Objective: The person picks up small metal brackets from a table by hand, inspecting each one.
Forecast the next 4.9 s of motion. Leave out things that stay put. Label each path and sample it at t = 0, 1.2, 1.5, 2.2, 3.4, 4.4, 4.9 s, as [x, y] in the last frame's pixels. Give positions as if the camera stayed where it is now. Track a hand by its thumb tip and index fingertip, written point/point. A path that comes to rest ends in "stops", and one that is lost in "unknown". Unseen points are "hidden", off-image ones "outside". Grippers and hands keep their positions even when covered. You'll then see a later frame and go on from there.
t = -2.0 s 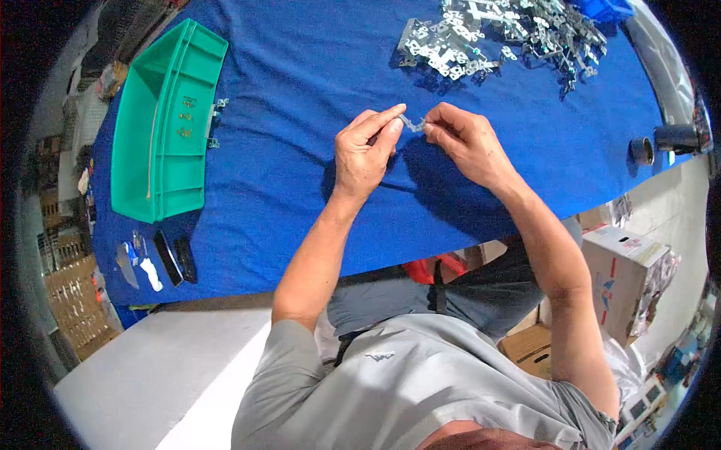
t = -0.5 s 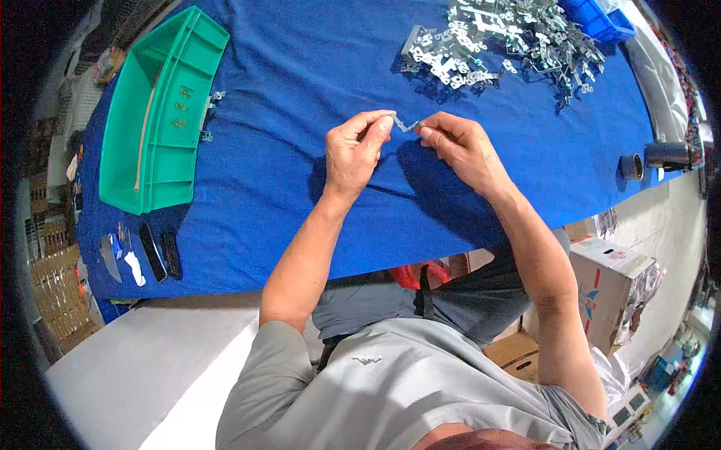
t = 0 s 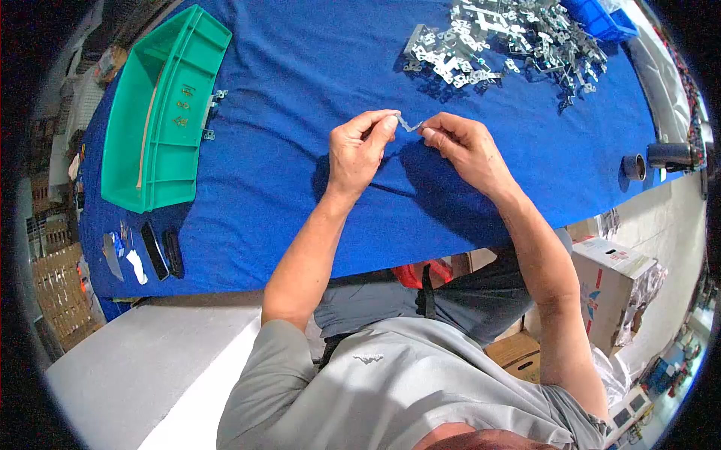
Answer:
small metal bracket: [408, 127] [403, 123] [405, 124] [417, 136] [413, 128] [425, 138] [412, 128]
left hand: [392, 120]/[397, 114] [389, 118]/[394, 110] [389, 118]/[395, 112] [405, 133]/[407, 121] [399, 127]/[402, 111] [413, 137]/[412, 126] [396, 124]/[397, 112]
right hand: [426, 133]/[425, 132] [426, 130]/[422, 134] [425, 132]/[422, 133] [424, 128]/[418, 131] [428, 130]/[425, 131] [445, 107]/[439, 112] [423, 134]/[422, 140]

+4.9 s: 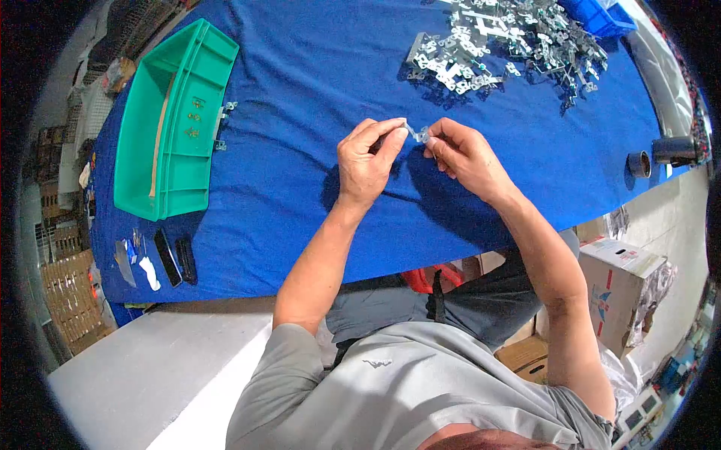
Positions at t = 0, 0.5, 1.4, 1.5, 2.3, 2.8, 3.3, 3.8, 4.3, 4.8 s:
right hand: [427, 141]/[427, 147] [433, 138]/[429, 139] [424, 145]/[421, 150] [424, 146]/[423, 151] [428, 140]/[430, 137] [424, 146]/[422, 151] [427, 142]/[429, 141] [435, 130]/[437, 124] [426, 144]/[425, 145] [427, 143]/[428, 140]

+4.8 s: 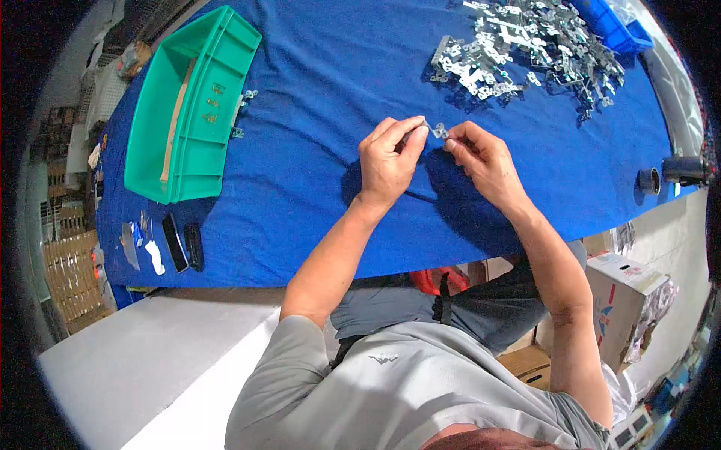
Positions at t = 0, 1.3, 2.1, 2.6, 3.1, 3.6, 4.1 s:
left hand: [420, 131]/[419, 119] [432, 139]/[431, 131] [417, 127]/[417, 117] [418, 128]/[418, 117] [420, 131]/[420, 119] [429, 137]/[428, 126] [420, 130]/[420, 117]

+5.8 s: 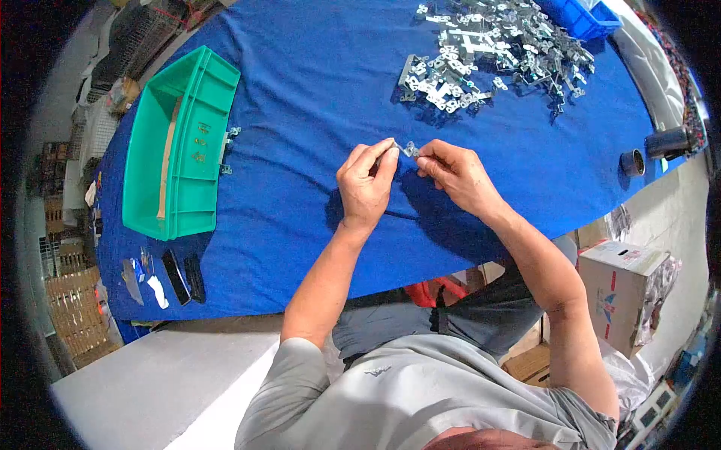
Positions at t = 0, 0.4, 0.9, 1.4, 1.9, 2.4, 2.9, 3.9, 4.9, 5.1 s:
small metal bracket: [407, 150] [409, 154] [415, 158] [401, 150] [396, 146] [411, 157] [416, 159] [405, 153] [420, 163] [400, 147]
left hand: [394, 151]/[392, 141] [399, 153]/[398, 143] [403, 157]/[399, 145] [393, 150]/[394, 131] [395, 149]/[393, 129] [398, 155]/[401, 138] [406, 160]/[405, 148] [394, 149]/[397, 142] [409, 162]/[411, 150] [386, 145]/[390, 137]
right hand: [420, 162]/[420, 163] [418, 162]/[420, 153] [430, 154]/[431, 146] [426, 152]/[426, 150] [427, 154]/[429, 151] [426, 160]/[427, 156] [428, 153]/[417, 155] [423, 158]/[424, 160] [436, 137]/[429, 140] [423, 157]/[419, 159]

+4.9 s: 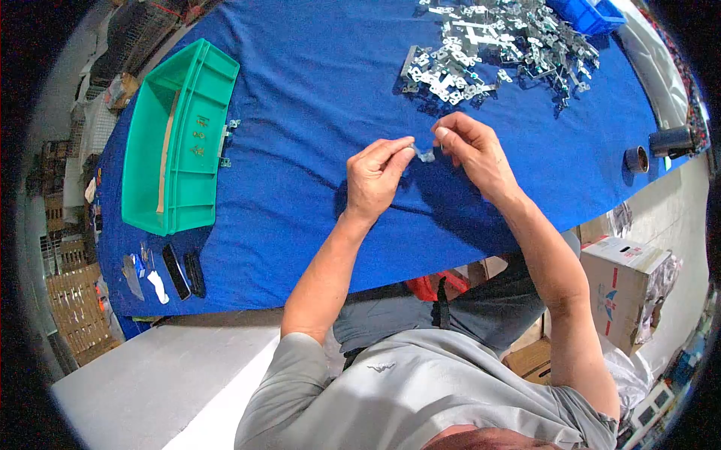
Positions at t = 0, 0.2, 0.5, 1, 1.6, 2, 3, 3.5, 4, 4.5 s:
small metal bracket: [422, 155] [402, 139] [407, 143] [410, 146] [422, 153] [412, 149] [419, 153] [411, 147] [407, 144] [419, 152]
left hand: [412, 154]/[414, 142] [388, 136]/[392, 129] [394, 140]/[398, 133] [397, 144]/[401, 134] [409, 153]/[411, 140] [398, 145]/[400, 136] [407, 151]/[407, 138] [400, 146]/[402, 135] [394, 142]/[398, 133] [407, 149]/[407, 137]
right hand: [439, 129]/[432, 132] [426, 149]/[422, 151] [425, 150]/[424, 153] [427, 150]/[429, 151] [428, 144]/[421, 151] [436, 133]/[429, 137] [431, 143]/[424, 148] [435, 134]/[431, 139] [425, 150]/[423, 152] [430, 143]/[422, 145]

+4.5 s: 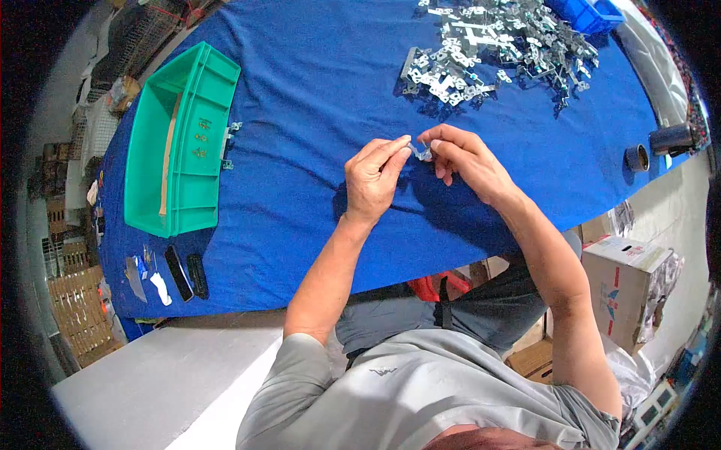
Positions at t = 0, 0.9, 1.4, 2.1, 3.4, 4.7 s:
small metal bracket: [419, 153] [409, 143] [410, 145] [409, 143] [402, 140] [418, 149]
left hand: [407, 151]/[407, 139] [396, 146]/[395, 133] [396, 146]/[395, 133] [398, 145]/[395, 133] [391, 144]/[390, 132] [404, 150]/[406, 137]
right hand: [431, 144]/[423, 146] [423, 155]/[422, 161] [424, 153]/[423, 158] unknown

